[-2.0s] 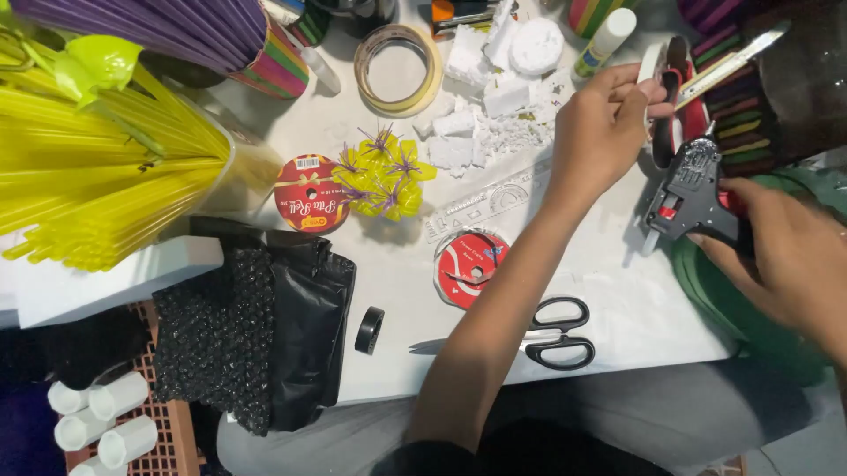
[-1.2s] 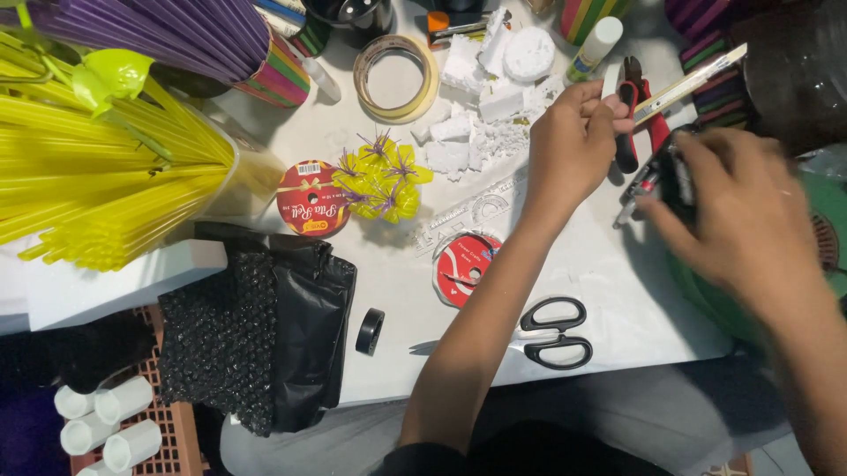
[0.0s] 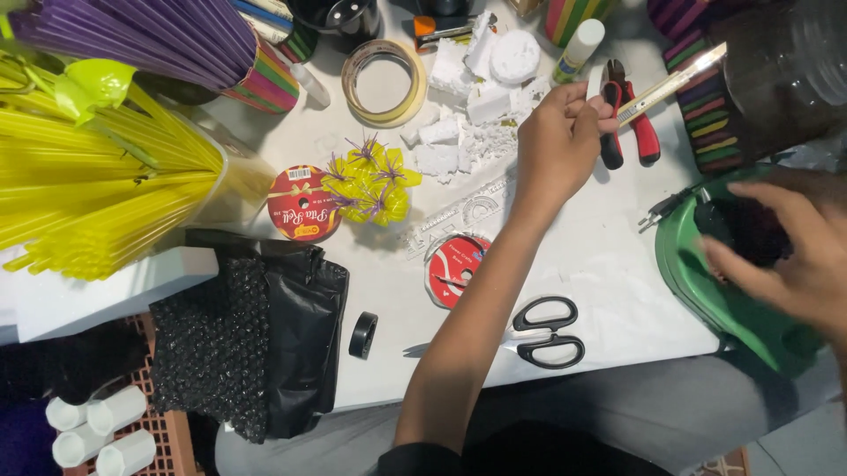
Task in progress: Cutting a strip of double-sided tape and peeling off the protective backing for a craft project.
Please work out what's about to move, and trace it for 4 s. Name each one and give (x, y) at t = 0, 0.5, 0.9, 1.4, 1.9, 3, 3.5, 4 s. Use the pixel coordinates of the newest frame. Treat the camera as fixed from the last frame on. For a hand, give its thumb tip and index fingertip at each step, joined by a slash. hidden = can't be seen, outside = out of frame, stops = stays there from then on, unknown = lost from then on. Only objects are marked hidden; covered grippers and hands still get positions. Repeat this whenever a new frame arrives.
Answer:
white double-sided tape roll: (598, 106) (600, 109) (582, 119) (573, 138) (544, 153) (521, 268) (503, 260) (501, 262)
black hot glue gun: (748, 231) hidden hidden hidden hidden (722, 232) stops
yellow utility knife: (664, 90) (671, 87) (647, 114) (624, 153) (615, 145) (615, 109) stops
red and black pliers: (627, 116) (621, 108) (644, 106) (635, 112) (637, 102) (629, 117) stops
left hand: (585, 108)/(591, 90) (588, 110)/(595, 95) (576, 127)/(580, 108) (573, 148)/(574, 130) (536, 181)/(538, 151) (466, 293)/(489, 275) (457, 297)/(489, 281) (471, 312)/(472, 287)
right hand: (703, 252)/(738, 186) (627, 136)/(639, 131) (661, 130)/(666, 126) (630, 147)/(640, 128) (628, 155)/(620, 132) (591, 317)/(574, 289) (501, 327)/(499, 306) (513, 317)/(509, 304)

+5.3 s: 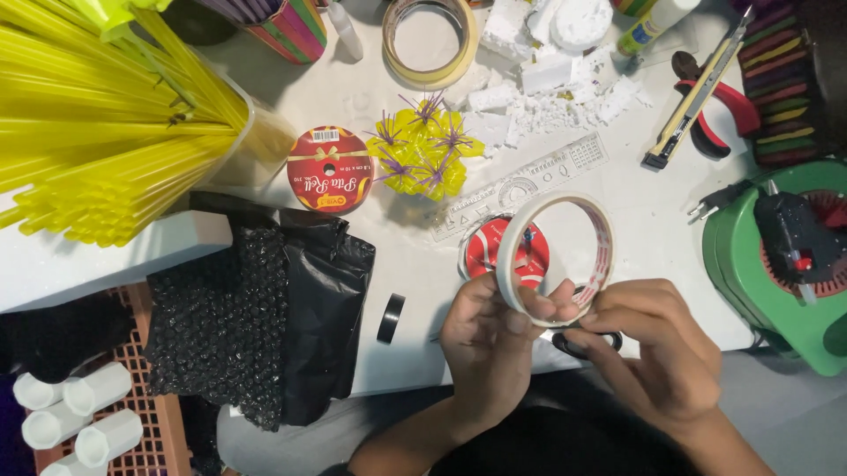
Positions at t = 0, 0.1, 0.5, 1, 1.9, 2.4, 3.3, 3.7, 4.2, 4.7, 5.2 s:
white double-sided tape roll: (556, 259) (559, 259) (561, 261) (549, 268) (546, 262) (548, 273) (587, 285) (569, 244) (589, 203) (580, 209) (569, 207)
left hand: (519, 312)/(526, 296) (513, 307)/(519, 287) (520, 315)/(525, 294) (531, 334)/(523, 314) (516, 291)/(516, 266) (530, 298)/(534, 270) (598, 337)/(606, 330) (549, 296)/(555, 283) (613, 230)/(613, 220) (588, 240)/(582, 200) (546, 193)/(568, 179)
right hand: (571, 337)/(591, 318) (581, 337)/(594, 324) (570, 328)/(585, 320) (574, 326)/(582, 325) (581, 314)/(583, 295) (574, 316)/(594, 301) (612, 337)/(641, 299) (598, 307)/(594, 286) (607, 266)/(610, 238) (618, 199)/(614, 177) (589, 219)/(606, 201)

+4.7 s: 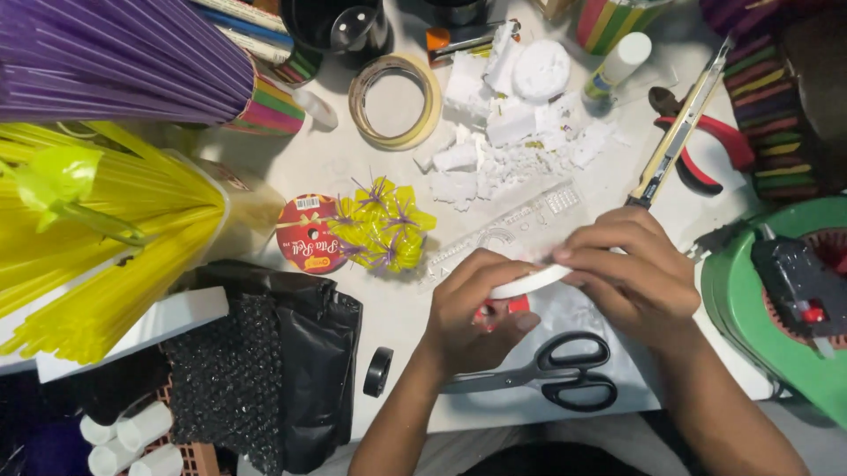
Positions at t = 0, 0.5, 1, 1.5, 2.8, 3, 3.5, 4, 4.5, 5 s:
white double-sided tape roll: (529, 283) (524, 277) (530, 283) (526, 243) (521, 265) (517, 266) (513, 264) (507, 270) (507, 267) (502, 274)
left hand: (533, 318)/(537, 269) (502, 262)/(517, 253) (527, 292)/(529, 269) (551, 298)/(533, 273) (544, 312)/(526, 289) (549, 317)/(529, 293) (544, 320)/(529, 299) (538, 311)/(530, 307) stops
right hand: (565, 273)/(561, 250) (549, 285)/(561, 270) (561, 266)/(557, 278) (445, 457)/(418, 432) (557, 317)/(554, 302) (551, 313)/(552, 296) (558, 320)/(556, 306) (571, 334)/(555, 309) (546, 309)/(562, 297) (567, 305)/(565, 294)

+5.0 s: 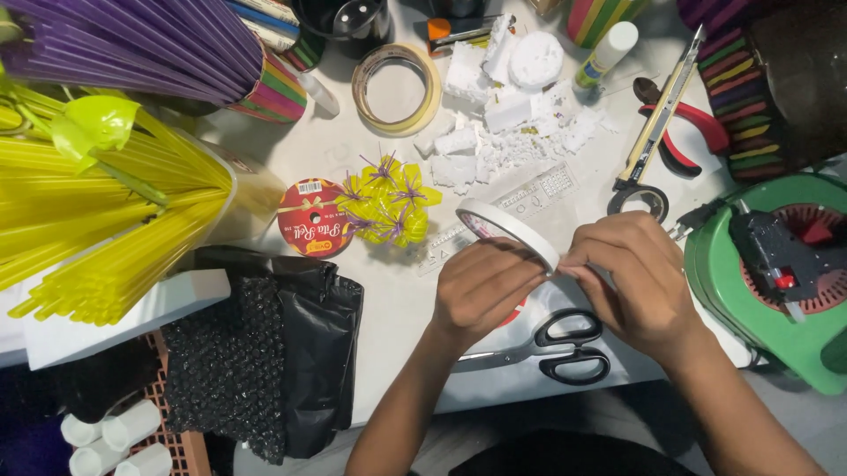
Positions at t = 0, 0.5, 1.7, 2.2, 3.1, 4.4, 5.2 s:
white double-sided tape roll: (508, 238) (505, 235) (552, 278) (541, 407) (495, 400) (414, 383) (408, 376)
left hand: (544, 274)/(540, 268) (541, 269)/(542, 262) (564, 327)/(534, 275) (553, 461)/(529, 359) (520, 422)/(517, 400) (450, 388)/(440, 379) (434, 380)/(434, 357)
right hand: (571, 263)/(568, 255) (563, 265)/(567, 258) (583, 334)/(592, 324) (615, 385)/(620, 381) (559, 367)/(566, 366) (565, 338)/(569, 338) (571, 332)/(572, 330)

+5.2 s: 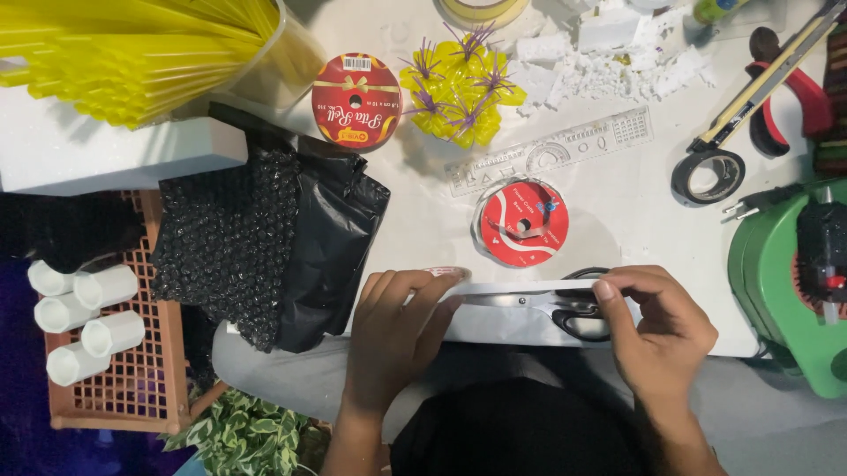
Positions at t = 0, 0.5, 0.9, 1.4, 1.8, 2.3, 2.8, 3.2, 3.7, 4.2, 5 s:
white double-sided tape roll: (426, 291) (418, 286) (418, 288) (418, 288) (418, 285) (419, 282) (420, 282) (419, 281) (418, 280) (392, 285) (391, 321)
left hand: (458, 299)/(463, 275) (449, 288)/(450, 276) (449, 287)/(451, 279) (448, 286)/(436, 299) (448, 292)/(438, 296) (450, 288)/(441, 297) (451, 289)/(440, 296) (449, 288)/(440, 297) (450, 288)/(439, 296) (434, 303)/(421, 307) (437, 334)/(429, 321)
right hand: (605, 283)/(607, 282) (601, 287)/(603, 288) (602, 287)/(605, 289) (600, 286)/(600, 287) (602, 285)/(601, 290) (605, 284)/(604, 289) (604, 286)/(603, 288) (605, 284)/(605, 286) (604, 280)/(605, 280) (586, 287)/(605, 279) (605, 302)/(624, 288)

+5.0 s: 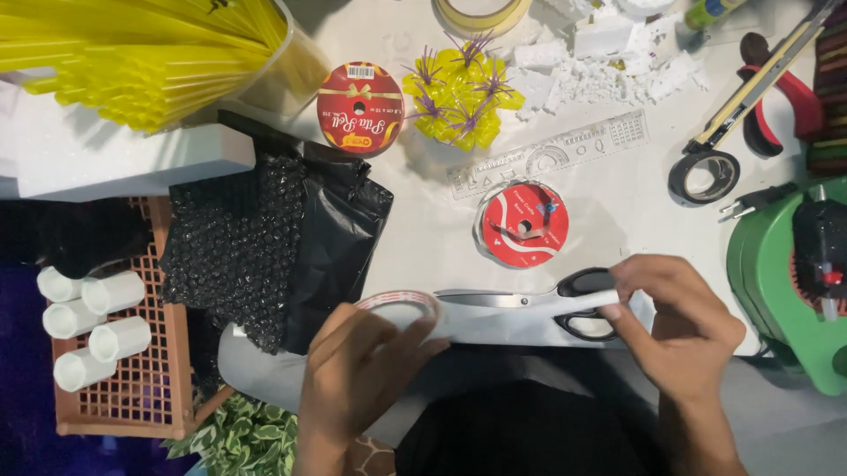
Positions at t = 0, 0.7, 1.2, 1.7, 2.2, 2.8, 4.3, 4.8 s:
white double-sided tape roll: (396, 320) (289, 351) (293, 346) (328, 349) (296, 332) (506, 403) (474, 298) (493, 307)
black-handled scissors: (536, 301) (555, 292) (580, 229) stops
red spool of silver ribbon: (523, 225) (523, 225) (545, 187) stops
clear plastic stencil ruler: (548, 153) (548, 153) (533, 132) (534, 121) stops
silver ribbon strip: (528, 217) (528, 217) (528, 217) (531, 178) (516, 327) (500, 278) (530, 270) (540, 269)
left hand: (441, 333)/(433, 319) (348, 353)/(327, 337) (348, 349)/(330, 336) (392, 356)/(374, 340) (328, 347)/(302, 333) (510, 388)/(508, 382) (453, 262)/(464, 266) (469, 273)/(484, 264)
right hand: (606, 299)/(624, 286) (576, 319)/(576, 272) (597, 246)/(606, 204) (542, 183)/(549, 184) (552, 331)/(539, 331) (528, 289)/(513, 299) (591, 304)/(577, 285) (589, 296)/(588, 276)

